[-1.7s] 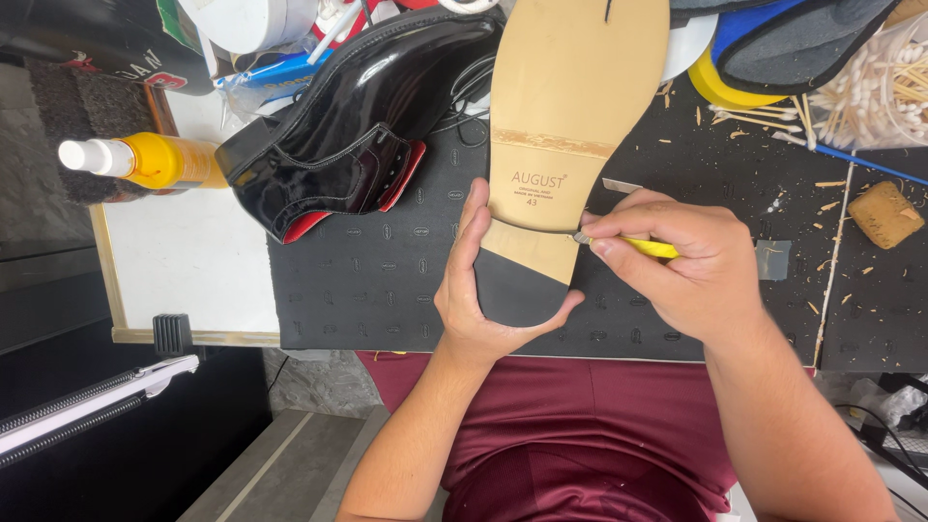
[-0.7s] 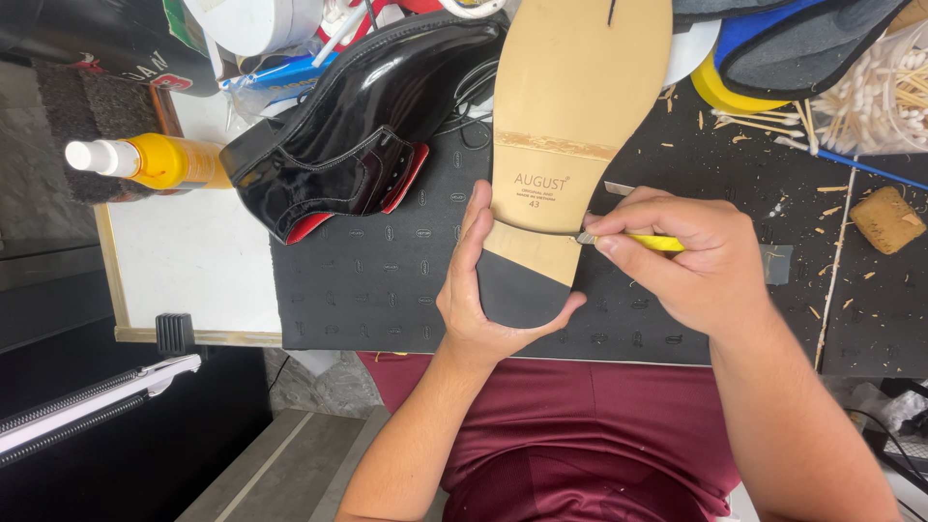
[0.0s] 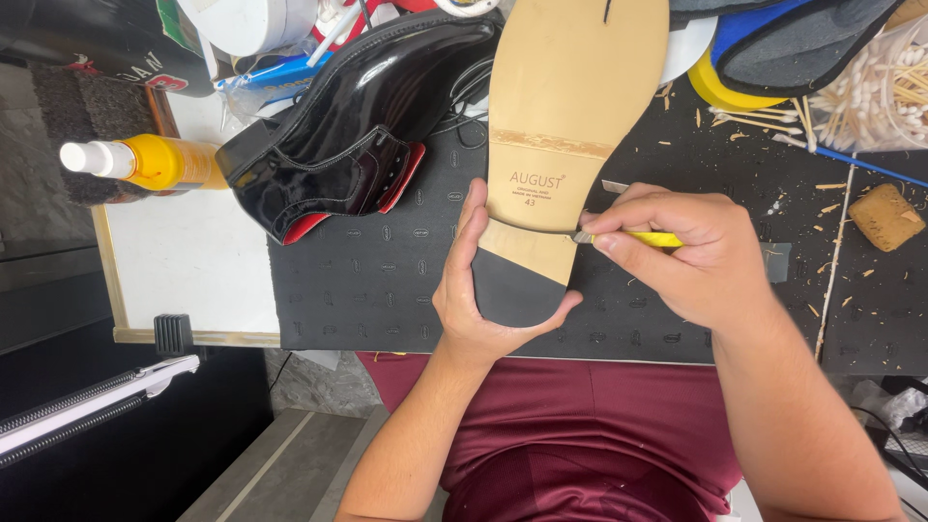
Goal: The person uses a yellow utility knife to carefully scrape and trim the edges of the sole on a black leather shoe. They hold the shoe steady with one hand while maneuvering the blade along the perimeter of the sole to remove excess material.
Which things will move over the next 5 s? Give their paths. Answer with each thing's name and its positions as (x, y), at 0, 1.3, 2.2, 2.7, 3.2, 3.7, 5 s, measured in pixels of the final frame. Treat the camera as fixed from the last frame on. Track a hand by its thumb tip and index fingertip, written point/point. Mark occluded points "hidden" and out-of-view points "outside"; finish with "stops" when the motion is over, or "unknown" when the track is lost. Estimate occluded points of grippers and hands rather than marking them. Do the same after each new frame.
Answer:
black leather shoe with tan sole: (555, 142) (557, 141) (565, 136) (568, 132) (578, 119) (580, 118) (557, 124)
yellow utility knife: (635, 238) (617, 266) (640, 260) (646, 257) (677, 253) (711, 243) (665, 213)
left hand: (584, 297)/(484, 209) (586, 291)/(487, 210) (616, 283)/(499, 217) (629, 291)/(508, 216) (575, 247)/(589, 198) (599, 250)/(607, 224) (604, 302)/(523, 188)
right hand: (602, 240)/(593, 226) (600, 259)/(596, 241) (626, 255)/(623, 235) (630, 250)/(626, 228) (660, 253)/(677, 229) (696, 249)/(694, 223) (634, 212)/(642, 205)

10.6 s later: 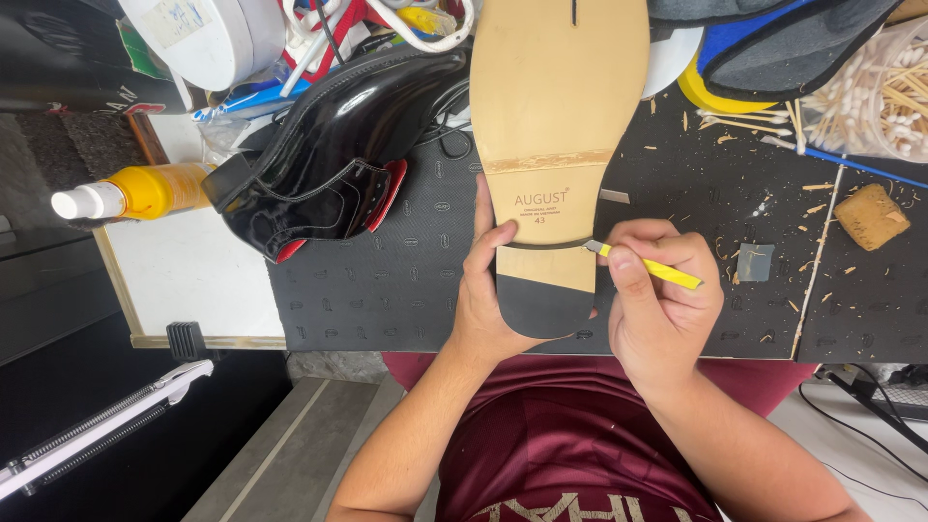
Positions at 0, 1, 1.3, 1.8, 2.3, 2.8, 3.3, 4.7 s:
right hand: (621, 259)/(633, 255) (617, 262)/(607, 240) (614, 263)/(603, 241) (616, 266)/(603, 243) (623, 266)/(609, 245) (618, 265)/(606, 241) (624, 267)/(600, 240) (616, 267)/(602, 248)

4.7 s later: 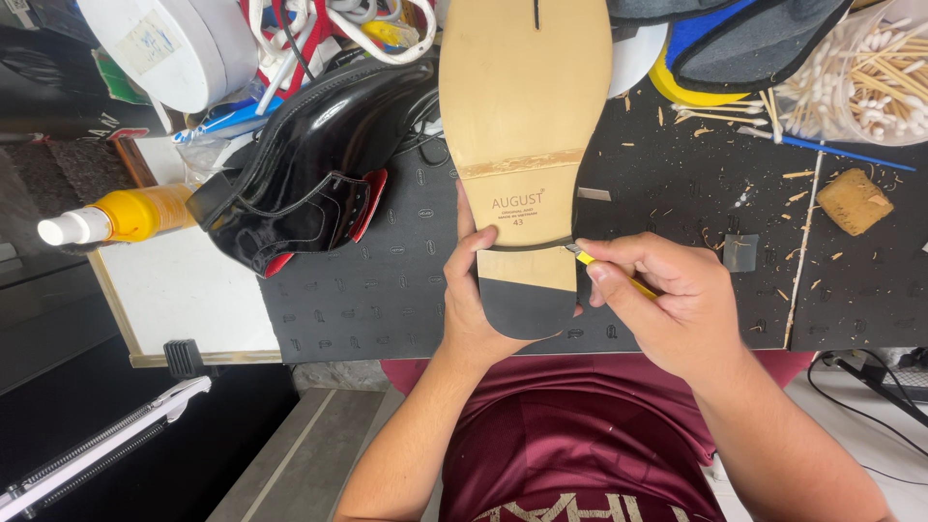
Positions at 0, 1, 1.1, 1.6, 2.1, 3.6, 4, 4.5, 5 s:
black leather shoe with tan sole: (521, 154) (523, 158) (523, 159) (522, 159) (546, 163) (574, 149) (577, 142) (569, 156) (537, 161)
yellow utility knife: (616, 274) (610, 286) (612, 291) (625, 246) (653, 269) (726, 199) (729, 191) (717, 198) (658, 234)
left hand: (579, 309)/(484, 228) (569, 365)/(486, 233) (552, 332)/(484, 227) (561, 283)/(580, 248) (539, 275)/(540, 260) (588, 254)/(589, 246) (595, 251)/(603, 233) (591, 260)/(563, 261) (552, 263)/(564, 247)
right hand: (600, 269)/(585, 250) (593, 291)/(587, 261) (588, 289)/(586, 262) (622, 255)/(613, 245) (590, 285)/(634, 284) (636, 229)/(715, 225) (642, 221)/(714, 219) (638, 222)/(703, 218) (605, 247)/(637, 254)

